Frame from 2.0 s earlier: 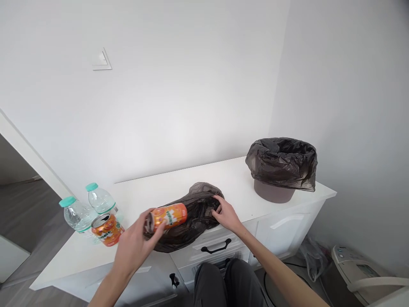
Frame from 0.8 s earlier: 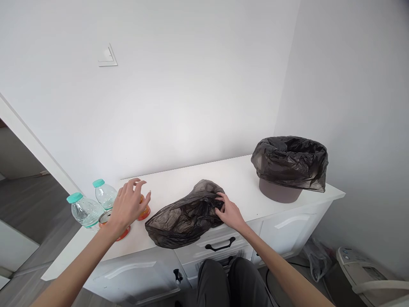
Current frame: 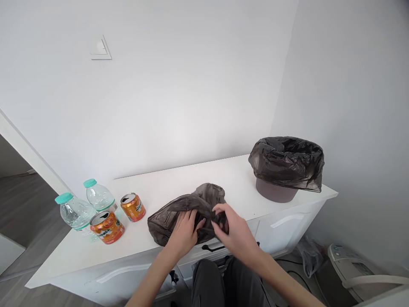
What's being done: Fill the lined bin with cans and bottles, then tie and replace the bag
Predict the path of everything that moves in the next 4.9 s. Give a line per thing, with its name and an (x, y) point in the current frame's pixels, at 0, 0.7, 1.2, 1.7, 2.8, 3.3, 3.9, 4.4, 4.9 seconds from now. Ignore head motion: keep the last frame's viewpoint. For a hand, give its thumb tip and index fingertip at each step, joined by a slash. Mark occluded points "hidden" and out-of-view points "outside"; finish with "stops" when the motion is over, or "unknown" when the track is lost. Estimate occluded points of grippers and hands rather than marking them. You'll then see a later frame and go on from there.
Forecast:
black trash bag: (187, 215) (199, 226) (192, 223) (190, 219) (186, 229) (187, 231) (192, 222) (192, 217) (189, 212)
left hand: (201, 222)/(202, 210) (198, 223)/(200, 215) (195, 227)/(199, 213) (192, 220)/(190, 204) (153, 222)/(146, 215) (174, 228)/(171, 213) (174, 212)/(175, 213) (140, 222)/(144, 226) (178, 232)/(177, 217)
right hand: (214, 223)/(212, 211) (231, 196)/(229, 192) (212, 203)/(209, 202) (211, 204)/(210, 201) (217, 197)/(216, 192) (206, 204)/(206, 199) (211, 184)/(215, 181) (218, 166)/(216, 163) (209, 203)/(204, 189)

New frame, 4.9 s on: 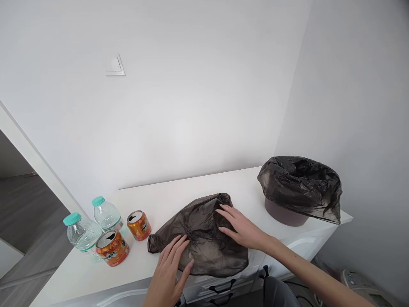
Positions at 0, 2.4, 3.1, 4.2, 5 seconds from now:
black trash bag: (201, 236) (198, 256) (198, 243) (193, 247) (193, 251)
left hand: (191, 261)/(190, 243) (179, 281)/(195, 263) (162, 241)/(161, 230) (158, 283)/(172, 258) (152, 269)/(163, 256)

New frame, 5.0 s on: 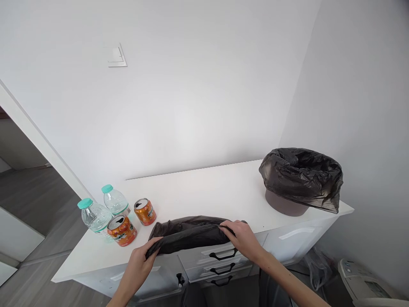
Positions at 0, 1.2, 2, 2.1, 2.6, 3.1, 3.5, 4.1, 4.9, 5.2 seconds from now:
black trash bag: (193, 235) (195, 237) (197, 252) (195, 250) (204, 238) (192, 256) (195, 233) (194, 239) (191, 230) (192, 228)
left hand: (156, 249)/(166, 239) (176, 253)/(187, 246) (155, 264)/(173, 240) (154, 266)/(174, 238) (178, 252)/(186, 227) (171, 277)/(197, 249) (196, 266)/(204, 248) (183, 267)/(190, 244) (178, 242)/(176, 220) (186, 245)/(192, 227)
right hand: (222, 229)/(219, 230) (238, 249)/(227, 244) (247, 268)/(230, 259) (240, 270)/(227, 261) (256, 253)/(233, 245) outside/(209, 286) (203, 228)/(199, 212) (196, 227)/(192, 210) (205, 229)/(202, 220) (202, 226)/(200, 214)

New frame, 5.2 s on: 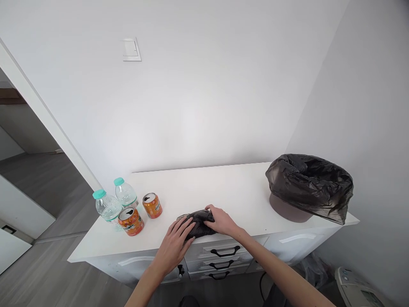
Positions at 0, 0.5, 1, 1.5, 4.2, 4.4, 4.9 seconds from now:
black trash bag: (197, 223) (195, 219) (196, 216) (204, 215) hidden (263, 178) (263, 178)
small bin with black liner: (305, 187) (305, 187) (305, 187) (305, 187) hidden (233, 187) (219, 189)
left hand: (192, 239)/(198, 223) (187, 230)/(193, 216) (185, 230)/(189, 213) (186, 229)/(189, 212) (187, 227)/(189, 213) stops
right hand: (206, 222)/(205, 211) (201, 217)/(201, 206) (207, 211)/(203, 202) (199, 219)/(196, 207) unknown

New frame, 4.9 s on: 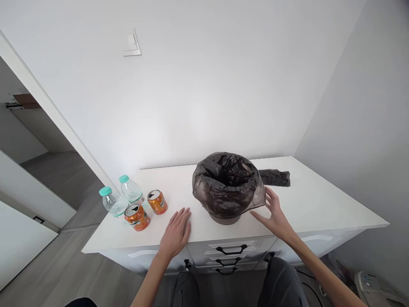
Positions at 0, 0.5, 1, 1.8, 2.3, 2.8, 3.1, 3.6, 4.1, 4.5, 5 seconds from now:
orange soda can: (157, 202) (157, 202) (157, 199) (157, 201) (166, 195) (168, 197) (160, 187) (215, 155) hidden hidden hidden
left hand: (190, 226)/(194, 213) (175, 211)/(176, 200) (166, 201)/(164, 190) (165, 202)/(157, 191) (173, 195)/(165, 187) (174, 199)/(163, 189) (173, 192)/(144, 180) (227, 161)/(197, 130) (176, 185)/(170, 171) (147, 216)/(145, 208) (148, 214)/(140, 203)
right hand: (253, 210)/(265, 185) (265, 211)/(264, 203) (264, 210)/(260, 204) (260, 205)/(257, 202) (263, 208)/(259, 202) (264, 207)/(262, 204) (264, 206)/(263, 204) (265, 207)/(264, 205) stops

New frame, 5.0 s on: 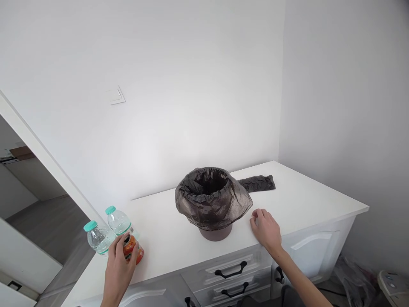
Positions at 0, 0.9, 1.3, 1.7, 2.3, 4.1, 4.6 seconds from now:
orange soda can: (132, 248) (193, 181) hidden hidden hidden hidden hidden
clear bottle with teal cap: (120, 223) (120, 223) (120, 223) (120, 223) (144, 201) (216, 188) (216, 188)
clear bottle with teal cap: (101, 240) (101, 240) (101, 240) (101, 240) (101, 240) (110, 241) (134, 211)
left hand: (136, 243)/(129, 234) (197, 186)/(182, 164) (146, 214)/(141, 201) unknown

